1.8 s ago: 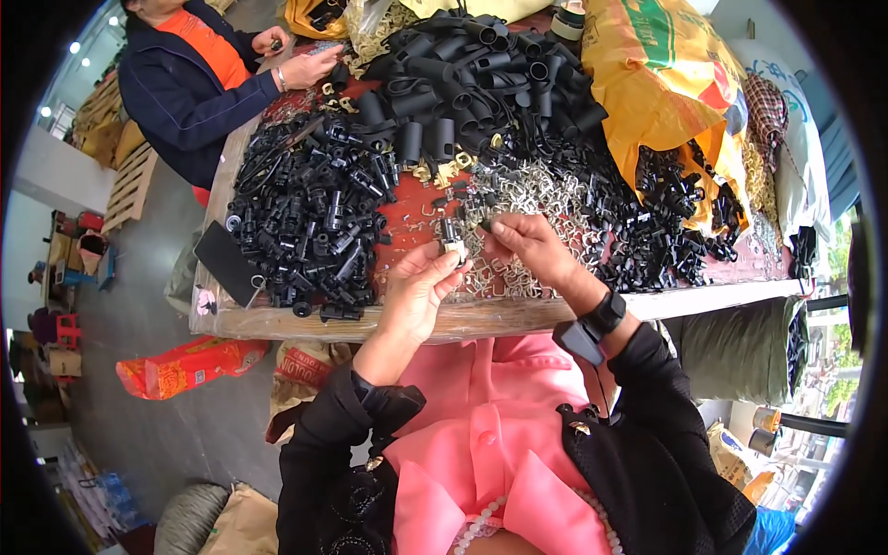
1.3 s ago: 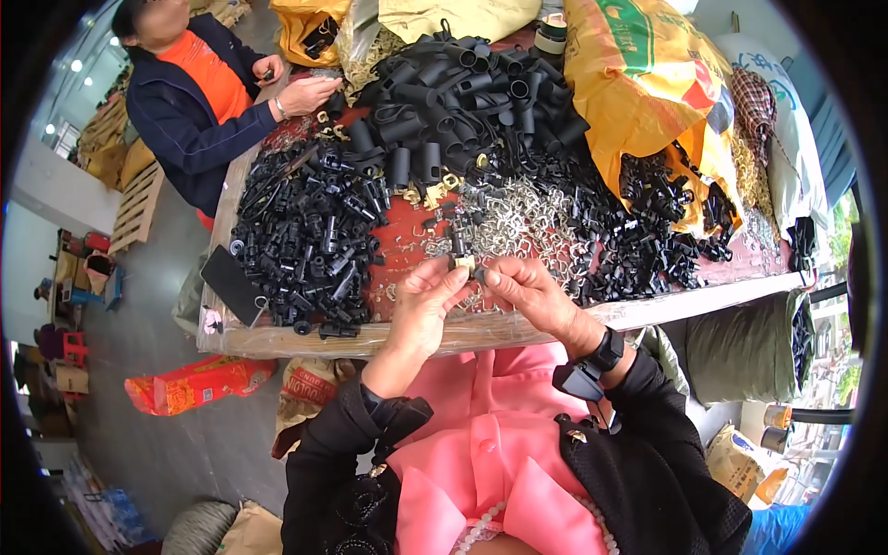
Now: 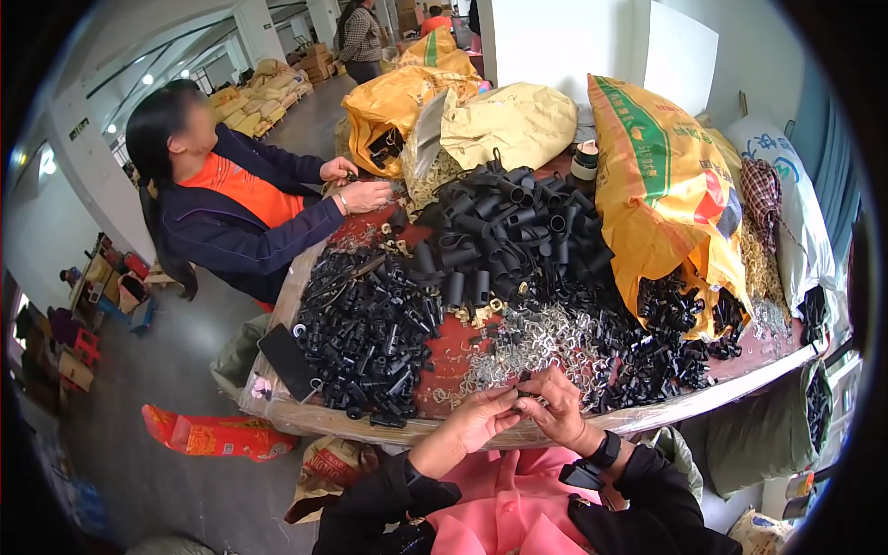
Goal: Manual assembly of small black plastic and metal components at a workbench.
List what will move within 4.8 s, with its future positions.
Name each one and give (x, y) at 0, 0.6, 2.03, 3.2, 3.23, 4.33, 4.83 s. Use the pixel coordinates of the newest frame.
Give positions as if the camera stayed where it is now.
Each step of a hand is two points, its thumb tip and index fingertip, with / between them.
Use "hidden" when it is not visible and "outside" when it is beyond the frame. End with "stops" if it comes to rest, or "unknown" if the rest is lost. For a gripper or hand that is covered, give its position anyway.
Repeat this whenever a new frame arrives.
black plastic core with brass fitting: (524, 395) (486, 376) (510, 397) (505, 406) (504, 406) (501, 385) (502, 388)
black plastic tube sleeve: hidden hidden (545, 406) (531, 406) (530, 406) (533, 385) (536, 388)
left hand: (507, 394)/(518, 390) (474, 380)/(489, 384) (498, 397)/(507, 386) (505, 404)/(512, 397) (504, 401)/(512, 396) (498, 383)/(504, 372) (504, 390)/(507, 380)
right hand: (520, 398)/(525, 388) (513, 321)/(516, 307) (532, 386)/(518, 389) (530, 421)/(523, 391) (529, 421)/(523, 391) (526, 404)/(528, 375) (526, 409)/(529, 379)

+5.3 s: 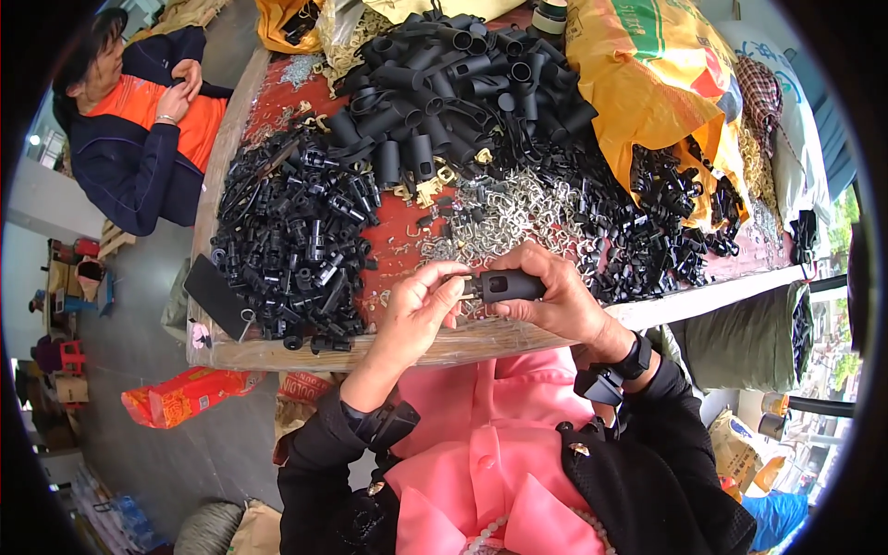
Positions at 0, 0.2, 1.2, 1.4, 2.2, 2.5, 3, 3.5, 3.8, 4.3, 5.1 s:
black plastic core with brass fitting: (469, 287) (469, 294) (479, 302) (475, 309) (455, 304) (454, 322) (458, 351) hidden hidden hidden hidden
black plastic tube sleeve: (512, 286) (512, 296) (513, 304) (510, 315) (488, 303) (488, 320) (488, 349) (473, 341) (477, 367) (626, 330) hidden
left hand: (461, 284)/(469, 274) (470, 296)/(475, 280) (484, 303)/(488, 291) (478, 306)/(484, 292) (467, 237)/(511, 257) (467, 256)/(509, 273) (461, 289)/(509, 292) (484, 305)/(504, 281) (489, 294)/(518, 305) (395, 277)/(383, 254) (425, 202)/(422, 180)
right hand: (499, 314)/(497, 274) (501, 320)/(503, 274) (502, 327)/(502, 288) (498, 333)/(498, 294) (480, 329)/(480, 280) (479, 347)/(479, 297) (479, 373)/(481, 326) (471, 359)/(467, 313) (477, 389)/(477, 336) (612, 352)/(614, 332) (604, 286)/(598, 271)

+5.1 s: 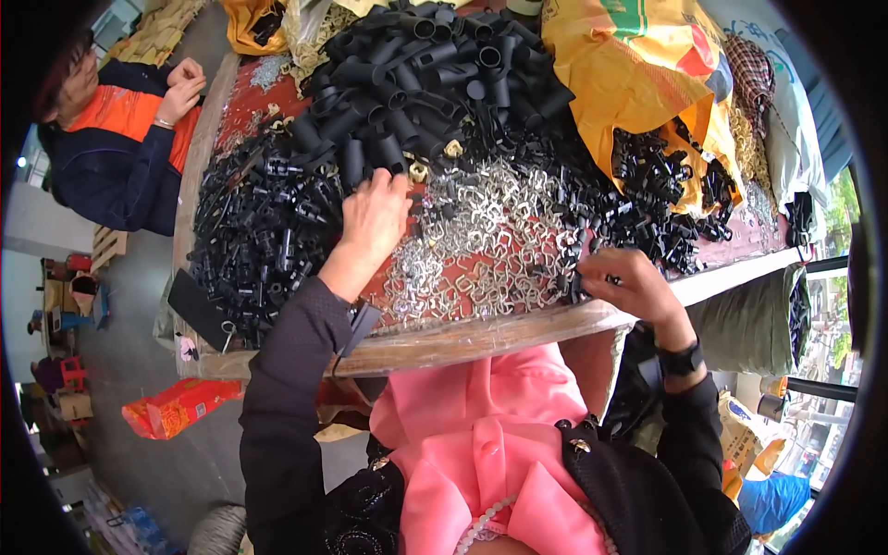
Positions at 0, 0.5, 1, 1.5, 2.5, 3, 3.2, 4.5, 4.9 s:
black plastic core with stem: hidden hidden hidden hidden (354, 329) (427, 308) (436, 303) (421, 294) (433, 304)
left hand: (401, 205)/(397, 183) (358, 215)/(355, 190) (343, 215)/(338, 206) (368, 224)/(364, 219) (369, 330)/(365, 312) (444, 306)/(435, 294) (454, 303)/(447, 291) (442, 296)/(440, 291) (426, 289)/(449, 290)
right hand: (588, 288)/(582, 271) (525, 290)/(527, 272) (520, 279)/(521, 272) (498, 296)/(495, 282) (405, 252)/(400, 246) (457, 302)/(452, 298) (464, 295)/(459, 291) (451, 304)/(454, 306) (471, 302)/(475, 299)

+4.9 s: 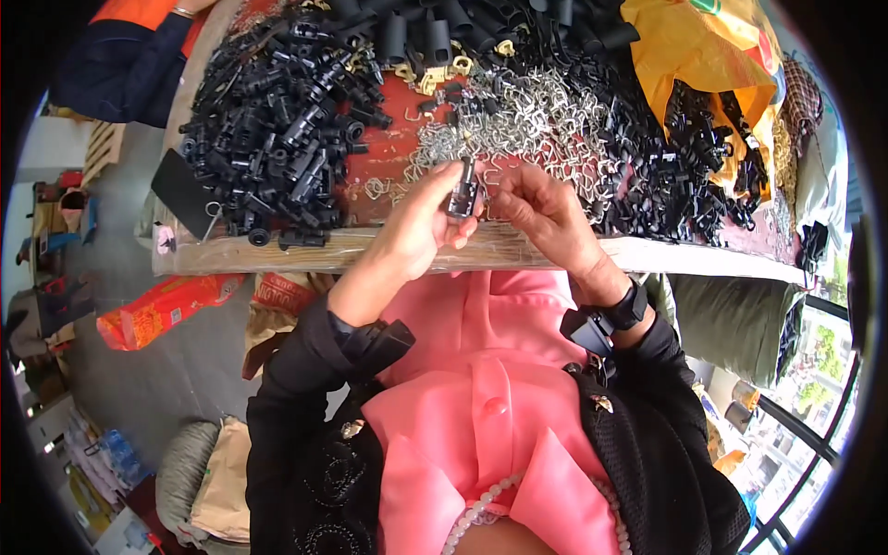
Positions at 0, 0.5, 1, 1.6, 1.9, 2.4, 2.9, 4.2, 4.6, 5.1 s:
black plastic core with stem: (462, 193) (482, 226) (509, 255) (493, 202) (495, 206) (497, 188) (484, 174) (484, 192) (500, 201) (508, 218)
silver metal clip: hidden hidden hidden hidden hidden (517, 207) (511, 193) (504, 193) (505, 206) (511, 233)
left hand: (458, 173)/(482, 180) (464, 225)/(484, 215) (500, 265)/(514, 250) (476, 208)/(492, 202) (471, 214)/(489, 206) (473, 195)/(495, 190) (467, 188)/(483, 180) (465, 201)/(477, 198) (476, 208)/(494, 202) (483, 228)/(499, 216)
right hand: (502, 201)/(506, 199) (501, 251)/(501, 237) (512, 281)/(515, 271) (563, 174)/(563, 165) (564, 166)/(562, 162) (528, 200)/(515, 186) (521, 201)/(526, 193) (526, 181)/(521, 193) (519, 203)/(519, 209) (518, 234)/(533, 233)

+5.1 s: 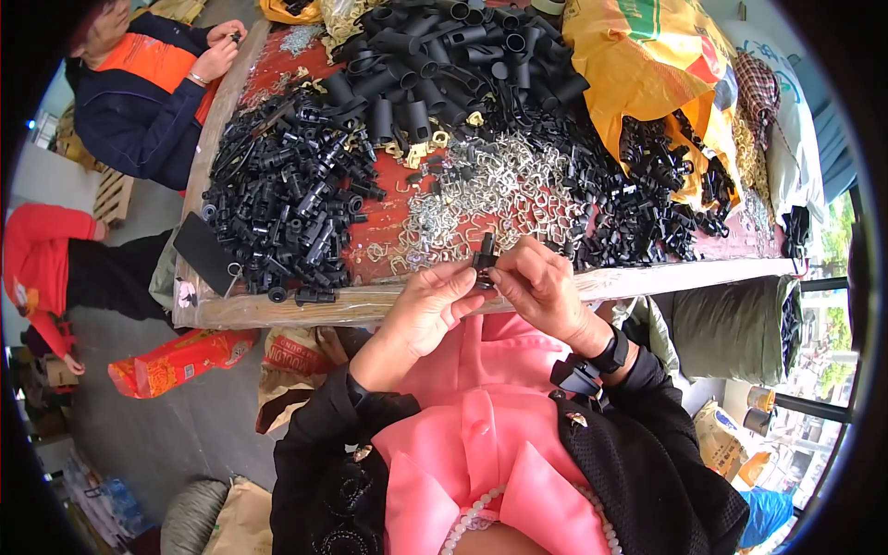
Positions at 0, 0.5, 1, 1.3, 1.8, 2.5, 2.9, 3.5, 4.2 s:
black plastic core with stem: (484, 262) (482, 264) (481, 263) (485, 274) (436, 159) (466, 223) (473, 234) (496, 267) (471, 258)
small brass fitting: hidden hidden hidden hidden hidden (480, 253) (491, 258) (505, 275) (468, 268)
left hand: (464, 273)/(478, 262) (465, 276)/(478, 267) (471, 278)/(483, 266) (476, 287)/(485, 274) (438, 171)/(431, 165) (446, 230)/(464, 227) (456, 243)/(470, 235) (472, 275)/(485, 268) (459, 265)/(471, 264)
right hand: (494, 275)/(505, 272) (491, 281)/(496, 279) (496, 290)/(495, 284) (490, 297)/(495, 288) (499, 276)/(504, 261) (484, 259)/(489, 235) (499, 266)/(509, 258) (520, 280)/(521, 271) (542, 232)/(542, 214)

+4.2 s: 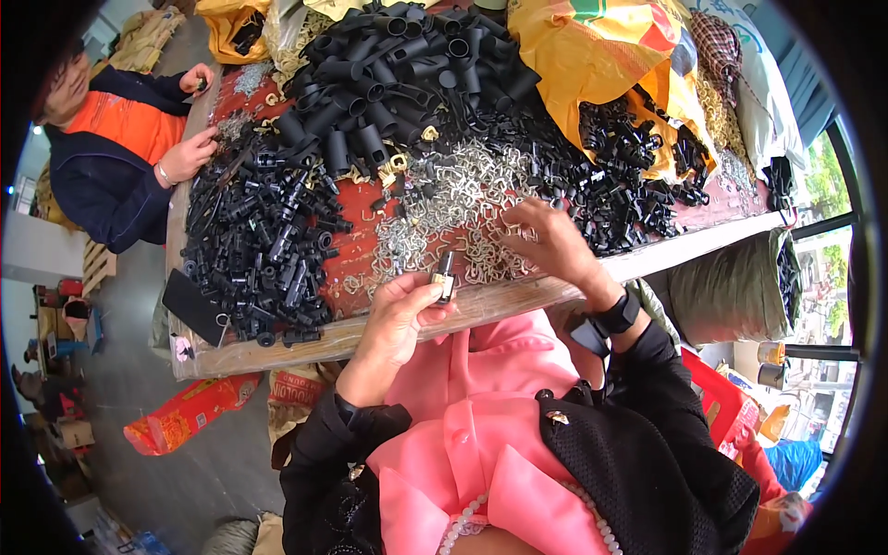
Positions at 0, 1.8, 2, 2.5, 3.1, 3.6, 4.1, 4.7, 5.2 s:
black plastic core with stem: (443, 276) (460, 272) (467, 282) (430, 268) (401, 262) (396, 249) (409, 284) (415, 302) (441, 273)
small brass fitting: (441, 286) (461, 280) (464, 280) (427, 275) (399, 270) (393, 255) hidden hidden hidden
black plastic tube sleeve: hidden hidden hidden hidden hidden (460, 150) (472, 270) (451, 310) (486, 281)
left hand: (432, 285)/(444, 281) (452, 288)/(458, 272) (453, 291)/(464, 277) (412, 261)/(431, 256) (384, 258)/(393, 269) (384, 244)/(395, 249) (392, 282)/(395, 275) (418, 293)/(422, 285) (450, 271)/(445, 243)
right hand: (512, 236)/(510, 218) (479, 292)/(476, 279) (474, 286)/(477, 267) (465, 248)/(470, 220) (485, 87)/(511, 77) (459, 172)/(462, 136) (474, 304)/(463, 261) (459, 328)/(437, 292) (493, 328)/(458, 245)

